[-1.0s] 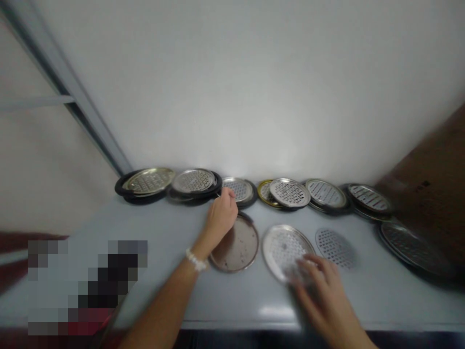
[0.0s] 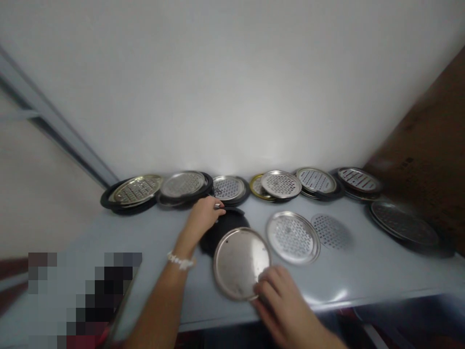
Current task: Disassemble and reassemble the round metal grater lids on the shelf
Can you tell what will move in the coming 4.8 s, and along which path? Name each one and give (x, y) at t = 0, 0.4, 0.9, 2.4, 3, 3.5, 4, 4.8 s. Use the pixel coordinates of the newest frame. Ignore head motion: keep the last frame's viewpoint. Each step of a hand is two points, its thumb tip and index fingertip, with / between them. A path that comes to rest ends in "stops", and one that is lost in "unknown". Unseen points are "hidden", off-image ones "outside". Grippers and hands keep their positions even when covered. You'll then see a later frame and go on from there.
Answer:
flat perforated metal disc: (331, 232) (331, 232) (331, 232) (262, 257) (266, 254) (267, 254) (267, 254) hidden
plain round metal tray: (242, 263) (266, 281) (267, 256) (267, 256) (267, 256) (267, 256) (267, 256) hidden
silver perforated lid: (293, 238) (293, 238) (293, 238) (293, 238) (293, 238) (302, 224) (308, 225) (270, 254)
round black plastic holder: (224, 231) (212, 232) (199, 233) stops
small metal hook: (219, 206) (231, 211) (246, 218) (242, 217) (250, 223) (250, 222) hidden hidden
left hand: (223, 211)/(225, 208) (209, 205)/(217, 202) (249, 217)/(246, 221) (249, 216)/(245, 224) (254, 225)/(252, 228) (252, 225)/(252, 229) unknown
right hand: (259, 301)/(254, 298) (295, 317)/(288, 305) (323, 256)/(318, 242) (273, 280)/(267, 278) (278, 269)/(274, 271) (317, 248)/(315, 246) (342, 227)/(333, 233) (292, 247)/(291, 236)

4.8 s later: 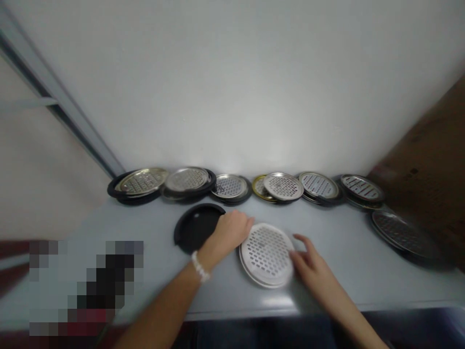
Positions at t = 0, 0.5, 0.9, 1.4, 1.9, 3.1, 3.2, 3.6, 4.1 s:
silver perforated lid: (267, 254) (267, 256) (266, 254) (265, 255) (281, 237) (299, 227) stops
round black plastic holder: (198, 228) (198, 228) (198, 228) (198, 228) (198, 228) (198, 228) (198, 228) (202, 228) (224, 209)
small metal hook: hidden hidden hidden hidden hidden (256, 209) (261, 208) (246, 234) (268, 205)
left hand: (252, 219)/(243, 226) (257, 221)/(247, 229) (258, 222)/(246, 229) (256, 225)/(251, 229) (246, 217)/(241, 219) (253, 209)/(250, 209) (238, 210)/(235, 206) (200, 258)/(200, 223) (221, 213)/(216, 209)
right hand: (290, 248)/(289, 238) (289, 255)/(289, 242) (255, 272)/(269, 234) (255, 277)/(270, 236) (276, 253)/(288, 225) (264, 213)/(260, 212) (263, 213)/(259, 212) (253, 238)/(247, 239) (272, 208)/(267, 206)

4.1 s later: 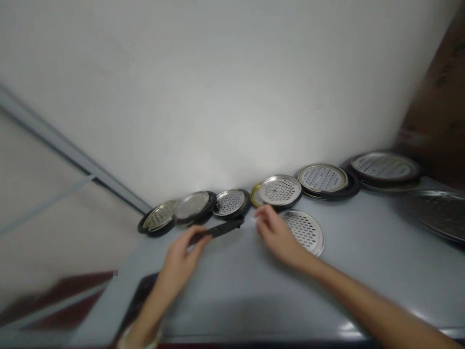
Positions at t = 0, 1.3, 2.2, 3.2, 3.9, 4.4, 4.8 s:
silver perforated lid: (300, 234) (300, 234) (296, 236) (289, 240) (272, 250) (256, 251) (258, 239)
round black plastic holder: (215, 231) (242, 263) (247, 252) (242, 245) (249, 249) (250, 253) (251, 234)
left hand: (209, 237)/(209, 232) (241, 229)/(244, 233) (237, 264)/(241, 263) (225, 233)/(227, 225) (238, 239)/(241, 233) (237, 240)/(243, 233) (254, 268)/(243, 217)
right hand: (258, 222)/(254, 220) (263, 222)/(256, 223) (310, 221)/(317, 218) (300, 224)/(311, 230) (287, 228)/(290, 233) (281, 236)/(274, 235) (278, 215)/(273, 221)

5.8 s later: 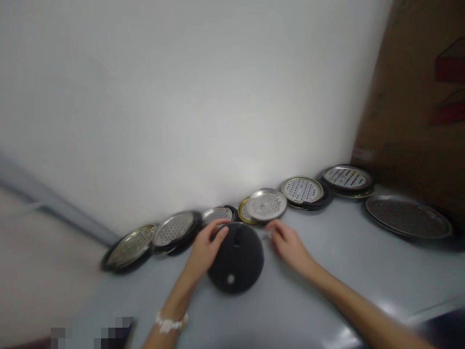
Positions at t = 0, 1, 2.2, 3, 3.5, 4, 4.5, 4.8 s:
round black plastic holder: (236, 258) (231, 296) (231, 296) (235, 295) stops
left hand: (228, 229)/(230, 223) (245, 249)/(244, 246) (242, 249)/(240, 245) (238, 251)/(243, 252) (235, 255)/(241, 256) stops
right hand: (272, 232)/(266, 232) (246, 249)/(247, 244) (247, 246)/(248, 242) (249, 256)/(244, 258) (251, 258)/(249, 265) (252, 255)/(249, 263) (252, 258)/(249, 267) (253, 260)/(249, 268)

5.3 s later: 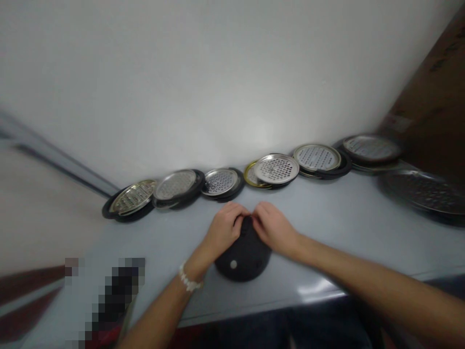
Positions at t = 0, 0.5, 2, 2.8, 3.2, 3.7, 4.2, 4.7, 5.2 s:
silver perforated lid: hidden hidden (89, 264) (90, 253) (94, 250) stops
round black plastic holder: (243, 249) (250, 243) (93, 267) (92, 257) (95, 253) stops
shiny perforated lid: (175, 185) (175, 185) (175, 185) (175, 185) (175, 185) (175, 185) (176, 182) (175, 179) (216, 215)
round black plastic holder: (182, 190) (182, 190) (182, 190) (182, 190) (182, 190) (182, 190) (184, 186) (182, 184) (229, 223)
left hand: (242, 216)/(250, 218) (243, 209)/(242, 208) (86, 271)/(78, 267) (100, 267)/(100, 260) (193, 213)/(186, 208) (181, 207)/(182, 208) (184, 193)/(196, 193) (184, 194)/(190, 192) (211, 240)/(218, 258)
right hand: (255, 218)/(253, 223) (264, 198)/(262, 198) (256, 223)/(249, 221) (256, 221)/(251, 224) (259, 214)/(255, 217) (259, 213)/(255, 216) (261, 209)/(257, 212) (263, 205)/(259, 207) (254, 203)/(254, 207)

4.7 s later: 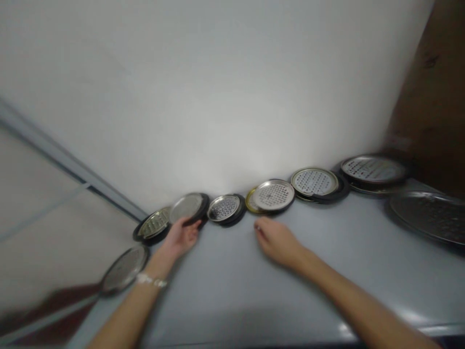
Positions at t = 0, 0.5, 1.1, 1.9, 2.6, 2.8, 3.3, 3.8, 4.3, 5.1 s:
shiny perforated lid: (186, 207) (215, 241) (232, 253) (239, 245) (220, 236) (196, 231) (187, 247) (218, 217) (240, 236) (239, 239)
round black plastic holder: (192, 211) (226, 249) (246, 257) (266, 248) (266, 246) (265, 246) (265, 247) (261, 245) hidden hidden
toothed round metal tray: hidden hidden hidden (258, 252) (256, 249) (254, 249) (252, 251) (249, 251) (244, 262) (244, 262)
left hand: (193, 220)/(198, 219) (212, 265)/(215, 284) (249, 286)/(254, 306) (227, 229)/(226, 230) (206, 219)/(210, 219) (185, 224)/(186, 220) (175, 263)/(177, 252) (204, 208)/(201, 206) (232, 216)/(234, 213) (234, 219)/(237, 219)
right hand: (259, 231)/(256, 234) (247, 230)/(249, 233) (259, 241)/(255, 235) (268, 222)/(262, 218) (268, 222)/(265, 219) (268, 222)/(265, 220) (266, 224)/(264, 221) (257, 225)/(254, 215) (243, 260)/(239, 221) (247, 257)/(241, 224)

